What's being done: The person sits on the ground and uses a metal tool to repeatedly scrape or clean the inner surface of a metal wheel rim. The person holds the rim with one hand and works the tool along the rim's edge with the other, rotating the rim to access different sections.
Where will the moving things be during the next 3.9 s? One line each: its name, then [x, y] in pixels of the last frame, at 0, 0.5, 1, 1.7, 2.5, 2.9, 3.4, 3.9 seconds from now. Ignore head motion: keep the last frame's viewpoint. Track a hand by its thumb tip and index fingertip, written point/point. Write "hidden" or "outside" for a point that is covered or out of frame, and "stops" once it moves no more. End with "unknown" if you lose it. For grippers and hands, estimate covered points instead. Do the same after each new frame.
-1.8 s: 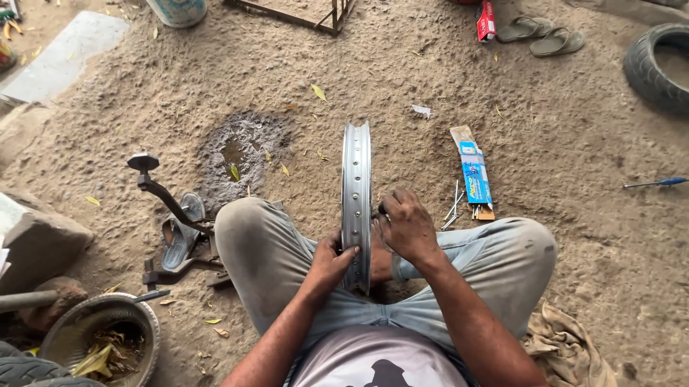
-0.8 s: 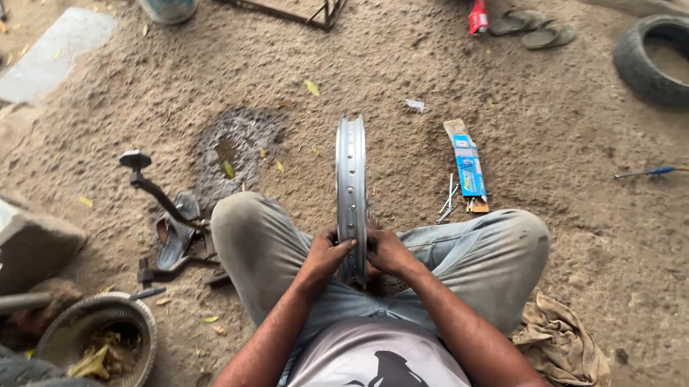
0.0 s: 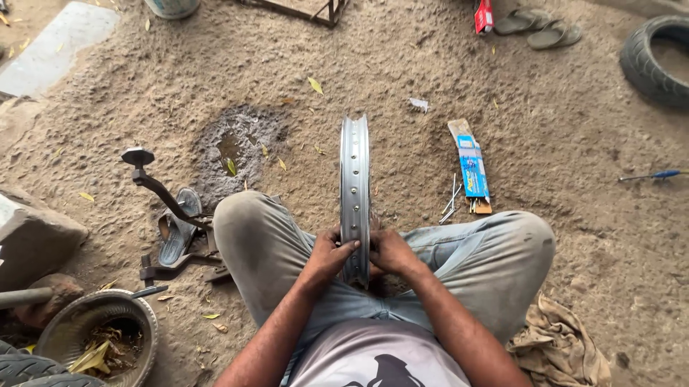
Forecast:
small metal spoke wrench: hidden [383, 230] [377, 228] [377, 197] [379, 206] [382, 224] [384, 215] hidden
left hand: [358, 242]/[362, 234] [361, 230]/[366, 227] [358, 220]/[355, 217] [356, 219]/[358, 221] [357, 217]/[356, 216] [360, 217]/[355, 214] [357, 222]/[355, 218] [362, 217]/[365, 214]
right hand: [365, 250]/[360, 241] [384, 234]/[386, 234] [364, 228]/[367, 231] [372, 185]/[376, 192] [373, 197]/[376, 198] [380, 216]/[376, 218] [384, 212]/[395, 210] [365, 254]/[368, 229]

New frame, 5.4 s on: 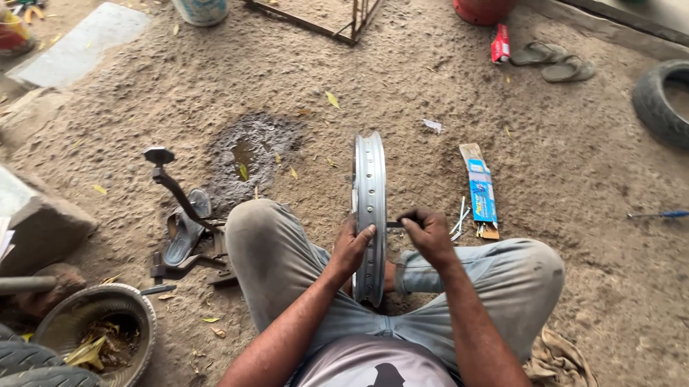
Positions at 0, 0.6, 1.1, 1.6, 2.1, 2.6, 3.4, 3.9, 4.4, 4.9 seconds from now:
small metal spoke wrench: [398, 225] [392, 207] [397, 219] [395, 213] [397, 234] [393, 223] [388, 244] [391, 246] [392, 254] [385, 261]
left hand: [372, 228]/[368, 219] [373, 228]/[371, 217] [372, 228]/[377, 232] [367, 242]/[363, 235] [368, 250]/[364, 237] [368, 248]/[370, 246] [367, 244]/[368, 235] [363, 267]/[363, 251] [365, 267]/[369, 255] [366, 265]/[371, 251]
right hand: [402, 221]/[398, 222] [391, 196]/[393, 194] [398, 208]/[402, 209] [398, 209]/[400, 197] [402, 236]/[406, 230] [394, 226]/[397, 215] [390, 247]/[396, 245] [397, 248]/[401, 245] [391, 258]/[394, 252] [383, 269]/[377, 259]

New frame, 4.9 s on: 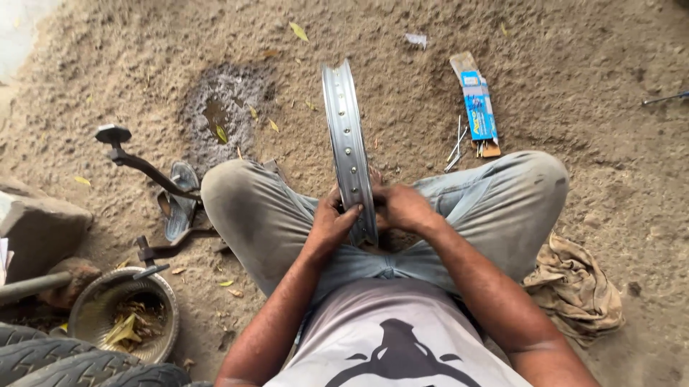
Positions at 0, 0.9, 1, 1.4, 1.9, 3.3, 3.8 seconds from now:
small metal spoke wrench: [379, 200] [381, 203] [395, 193] [381, 188] [374, 168] [372, 145] [374, 194]
left hand: [358, 208]/[361, 193] [354, 201]/[352, 188] [357, 200]/[360, 202] [341, 165]/[348, 169] [346, 160]/[343, 164] [344, 160]/[348, 161] [344, 160]/[348, 150]
right hand: [378, 208]/[370, 199] [378, 208]/[380, 195] [389, 200]/[394, 190] [392, 192]/[394, 191] [370, 170]/[371, 171] [364, 141]/[378, 132] [357, 202]/[375, 180]

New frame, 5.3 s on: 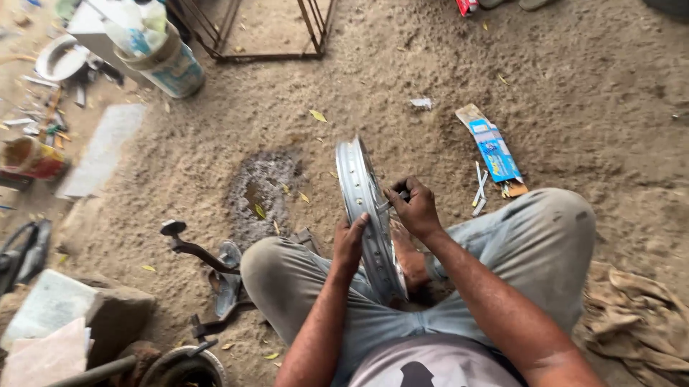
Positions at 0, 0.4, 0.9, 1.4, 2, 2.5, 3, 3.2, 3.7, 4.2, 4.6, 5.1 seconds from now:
small metal spoke wrench: [394, 199] [394, 217] [401, 216] [396, 219] [402, 205] [407, 225] [407, 234] [401, 206] [395, 207] [399, 244] [397, 232] [394, 227]
left hand: [365, 215]/[369, 218] [366, 215]/[371, 218] [367, 211]/[372, 215] [374, 227]/[375, 225] [376, 221]/[380, 226] [373, 221]/[379, 229] [371, 219]/[378, 224] [372, 217]/[372, 219] [374, 228]/[377, 227] [372, 229]/[374, 232] [375, 250]/[371, 237] [374, 256]/[372, 241]
right hand: [385, 191]/[395, 193] [400, 211]/[418, 221] [396, 219]/[402, 221] [395, 222]/[397, 219] [401, 210]/[408, 199] [408, 229]/[420, 227] [395, 236]/[395, 239] [397, 213]/[399, 202] [393, 213]/[396, 196] [394, 250]/[397, 242] [399, 238]/[399, 233] [394, 236]/[391, 224]

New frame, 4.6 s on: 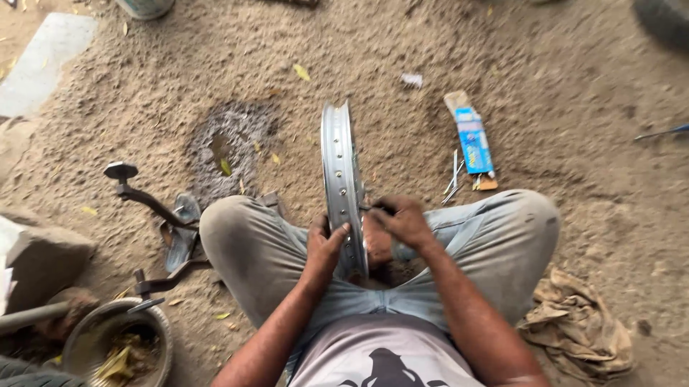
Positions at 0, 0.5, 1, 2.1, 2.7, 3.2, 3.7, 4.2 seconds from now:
small metal spoke wrench: [371, 209] [371, 202] [369, 209] [376, 212] [367, 227] [381, 220] [380, 223] hidden
left hand: [347, 223]/[344, 210] [345, 229]/[345, 214] [349, 228]/[351, 218] [350, 211]/[353, 211] [348, 210]/[355, 215] [350, 221]/[363, 215] [351, 216]/[352, 215] [346, 238]/[346, 233]
right hand: [372, 215]/[373, 209] [370, 212]/[369, 199] [371, 210]/[371, 202] [380, 215]/[383, 204] [361, 239]/[358, 229] [385, 226]/[389, 223] [381, 226]/[384, 229] [547, 228]/[540, 233]

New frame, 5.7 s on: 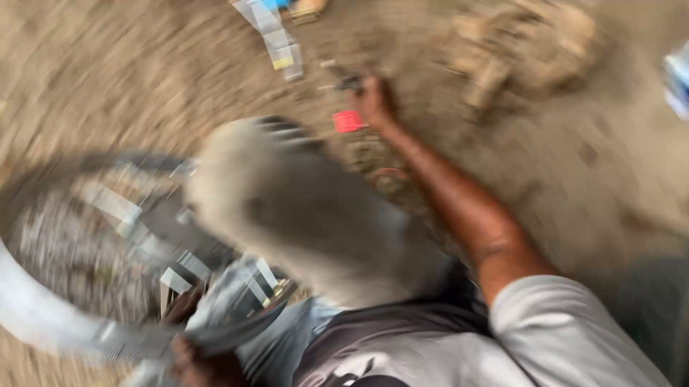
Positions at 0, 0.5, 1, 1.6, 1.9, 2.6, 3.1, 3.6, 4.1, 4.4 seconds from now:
silver spoked wheel rim: [135, 258] hidden hidden [126, 288] [107, 291] stops
small metal spoke wrench: hidden hidden hidden [176, 214] [203, 265] [205, 308] [209, 308] [201, 300] [213, 296] [214, 305]
long dark metal hand tool: [347, 82] [268, 95] [102, 125] [206, 216] [236, 231] [261, 281] [262, 296] [258, 280] [263, 284] [263, 284]
right hand: [347, 80]/[352, 66] [320, 137]/[317, 131] [146, 175]/[139, 155] [222, 230]/[229, 234] [259, 254]/[256, 250] [264, 290]/[273, 286] [262, 299]/[264, 295] [263, 289]/[262, 286] [263, 286]/[275, 283] [263, 285]/[269, 283]

